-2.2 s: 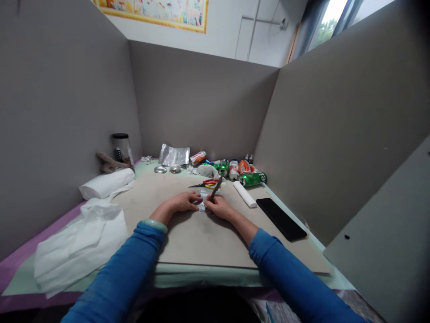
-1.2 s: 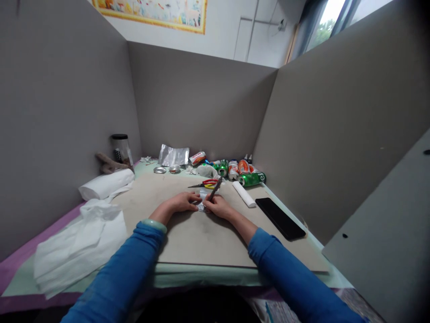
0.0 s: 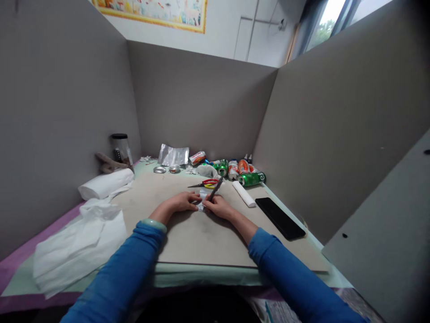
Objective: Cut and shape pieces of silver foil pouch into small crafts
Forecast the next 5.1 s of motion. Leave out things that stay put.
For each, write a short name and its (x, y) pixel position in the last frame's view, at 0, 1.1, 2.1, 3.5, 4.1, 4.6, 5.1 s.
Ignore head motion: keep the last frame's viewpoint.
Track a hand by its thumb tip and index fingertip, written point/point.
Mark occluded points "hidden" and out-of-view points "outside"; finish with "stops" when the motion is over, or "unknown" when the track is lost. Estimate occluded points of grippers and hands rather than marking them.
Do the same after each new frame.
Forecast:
dark metal pen: (216, 188) (216, 190) (225, 186) (226, 187) (232, 186) (224, 187) (223, 188)
left hand: (197, 210)/(204, 201) (197, 210)/(204, 202) (197, 210)/(204, 200) (212, 209)/(206, 211) (206, 209)/(207, 206) stops
right hand: (203, 202)/(206, 208) (203, 202)/(205, 208) (209, 194)/(210, 198) (213, 193)/(213, 199) (217, 188)/(216, 193) (214, 195)/(214, 201) (213, 196)/(212, 201)

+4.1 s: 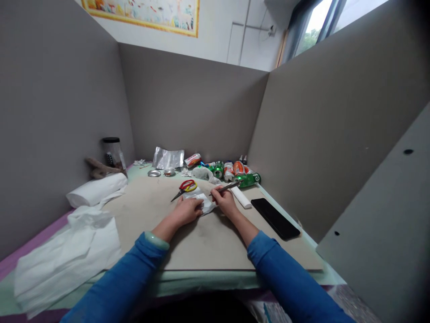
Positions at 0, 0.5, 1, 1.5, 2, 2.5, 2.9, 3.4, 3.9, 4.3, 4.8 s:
dark metal pen: (227, 188) (220, 189) stops
right hand: (212, 191)/(212, 196) (210, 198)/(210, 203) (209, 198)/(208, 203) (209, 198)/(208, 203) (209, 198)/(209, 203) (209, 198)/(208, 203) (210, 197)/(209, 202) (208, 199)/(208, 204) (209, 197)/(209, 202) (208, 199)/(208, 205) (209, 198)/(208, 201)

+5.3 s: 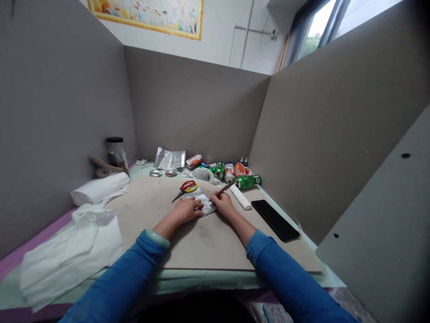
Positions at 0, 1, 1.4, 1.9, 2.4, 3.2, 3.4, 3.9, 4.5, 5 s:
dark metal pen: (224, 189) (225, 190) (221, 191) (218, 192) (215, 193) stops
red and yellow scissors: (185, 189) (196, 186) (207, 186) stops
left hand: (202, 214)/(204, 210) (200, 215)/(205, 213) (195, 209)/(201, 211) (190, 211)/(201, 214) (189, 212)/(201, 215) (196, 209)/(201, 209) (197, 206)/(200, 204) (197, 210)/(201, 206) stops
right hand: (212, 195)/(211, 200) (209, 197)/(210, 201) (206, 200)/(206, 205) (206, 203)/(206, 208) stops

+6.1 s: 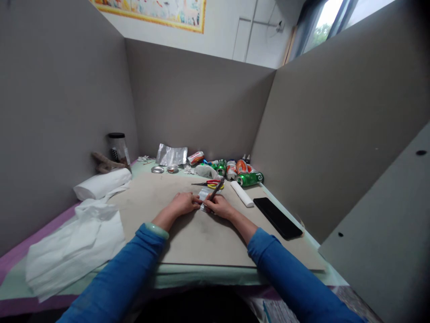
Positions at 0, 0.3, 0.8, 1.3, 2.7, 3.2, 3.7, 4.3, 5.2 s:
dark metal pen: (216, 190) (216, 188) (216, 191) (215, 188) (215, 188) (227, 178) (225, 188) (228, 190) (234, 194)
small crumpled white tissue: (206, 170) (206, 170) (206, 170) (206, 170) (206, 170) (206, 170) (206, 170) (204, 170) (201, 202)
right hand: (204, 201)/(206, 207) (204, 202)/(206, 207) (204, 200)/(205, 206) (203, 202)/(206, 207) (204, 202)/(206, 206) (217, 187)/(217, 195) (223, 193)/(230, 198) (210, 178)/(212, 176) (206, 198)/(204, 194)

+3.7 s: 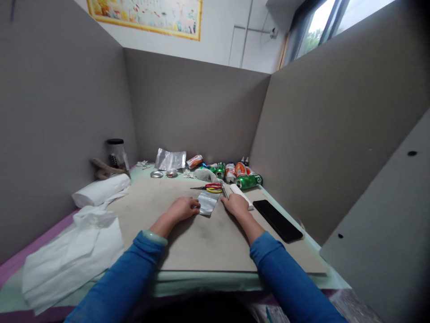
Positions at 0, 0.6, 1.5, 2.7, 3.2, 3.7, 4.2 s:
dark metal pen: (224, 191) (227, 193) (233, 197) stops
small crumpled white tissue: (206, 175) (203, 174) (200, 206) (202, 211) (212, 217) (203, 208) (214, 212)
right hand: (222, 197)/(229, 201) (210, 181)/(211, 179) (205, 202)/(203, 198) (207, 211)/(201, 214) (219, 214)/(211, 219) (211, 204)/(203, 203) (221, 206)/(216, 208)

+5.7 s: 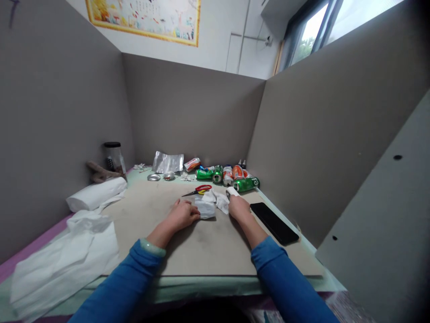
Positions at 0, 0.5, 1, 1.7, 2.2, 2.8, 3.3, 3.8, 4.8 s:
dark metal pen: hidden (231, 187) (221, 195) stops

